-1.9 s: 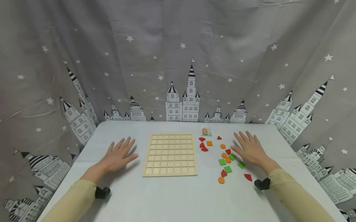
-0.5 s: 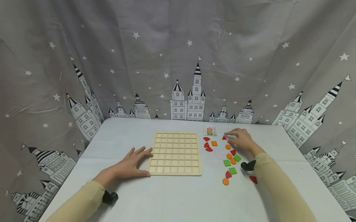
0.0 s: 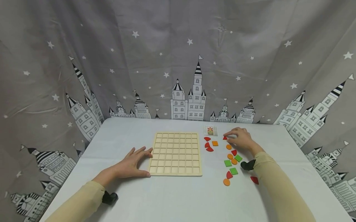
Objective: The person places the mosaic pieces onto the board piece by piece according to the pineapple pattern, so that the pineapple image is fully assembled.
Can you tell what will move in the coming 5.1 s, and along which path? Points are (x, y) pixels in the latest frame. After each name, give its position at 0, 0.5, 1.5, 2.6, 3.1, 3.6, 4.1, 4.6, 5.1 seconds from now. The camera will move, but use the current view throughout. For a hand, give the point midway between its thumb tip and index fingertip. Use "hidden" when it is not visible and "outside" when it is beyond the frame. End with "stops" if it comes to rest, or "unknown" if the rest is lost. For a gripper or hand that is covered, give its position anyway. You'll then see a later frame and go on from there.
red triangle mosaic piece: (225, 138) (226, 139) (225, 139) (183, 140) (177, 141) stops
right hand: (219, 138) (220, 139) (219, 138) (177, 140) (171, 140) (170, 140) (172, 139) (192, 138) (216, 142)

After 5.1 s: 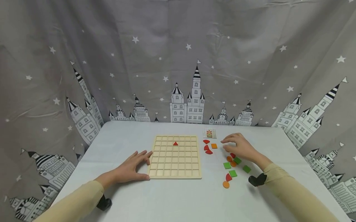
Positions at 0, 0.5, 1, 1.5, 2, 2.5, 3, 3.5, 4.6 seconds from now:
orange square mosaic piece: (214, 146) (214, 146) (214, 146) (214, 146) (214, 146) (215, 146) (214, 146) (214, 146) (183, 146)
right hand: (215, 145) (227, 147) (226, 148) (214, 146) (210, 145) (210, 146) (210, 146) (210, 147) (180, 146)

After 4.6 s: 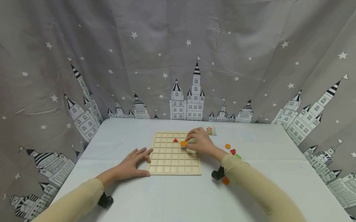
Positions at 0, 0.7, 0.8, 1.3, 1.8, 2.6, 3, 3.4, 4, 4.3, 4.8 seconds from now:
orange square mosaic piece: (183, 144) (176, 145) stops
right hand: (180, 144) (172, 145) (172, 145) (171, 145) (171, 144) (199, 136) (210, 143) (205, 149) (201, 150) (199, 152) (207, 149)

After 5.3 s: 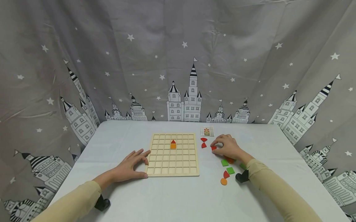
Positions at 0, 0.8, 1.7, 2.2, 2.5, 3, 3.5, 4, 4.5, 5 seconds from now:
red quarter-circle mosaic piece: (214, 148) (214, 147) (180, 145) stops
right hand: (205, 149) (205, 148) (171, 146) (171, 146) (173, 145) (184, 135) (197, 141) (197, 145) stops

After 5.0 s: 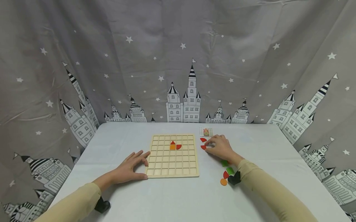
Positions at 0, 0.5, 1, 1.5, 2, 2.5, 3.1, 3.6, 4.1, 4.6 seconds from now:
red quarter-circle mosaic piece: (204, 147) (204, 148) (204, 148) (204, 147) (204, 147) (202, 147) (172, 145) (167, 146) stops
right hand: (199, 147) (199, 148) (199, 148) (199, 148) (199, 148) (197, 147) (168, 146) (163, 147) stops

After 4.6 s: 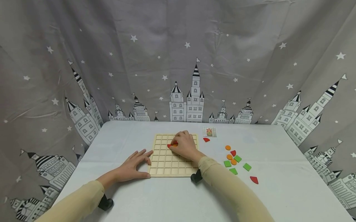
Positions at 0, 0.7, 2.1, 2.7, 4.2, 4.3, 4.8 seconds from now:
orange circle mosaic piece: (228, 147) (228, 147) (228, 147) (228, 147) (215, 142) (210, 142) (186, 146)
right hand: (164, 146) (179, 134) (222, 147) (221, 147) (209, 142) (204, 142) (179, 147)

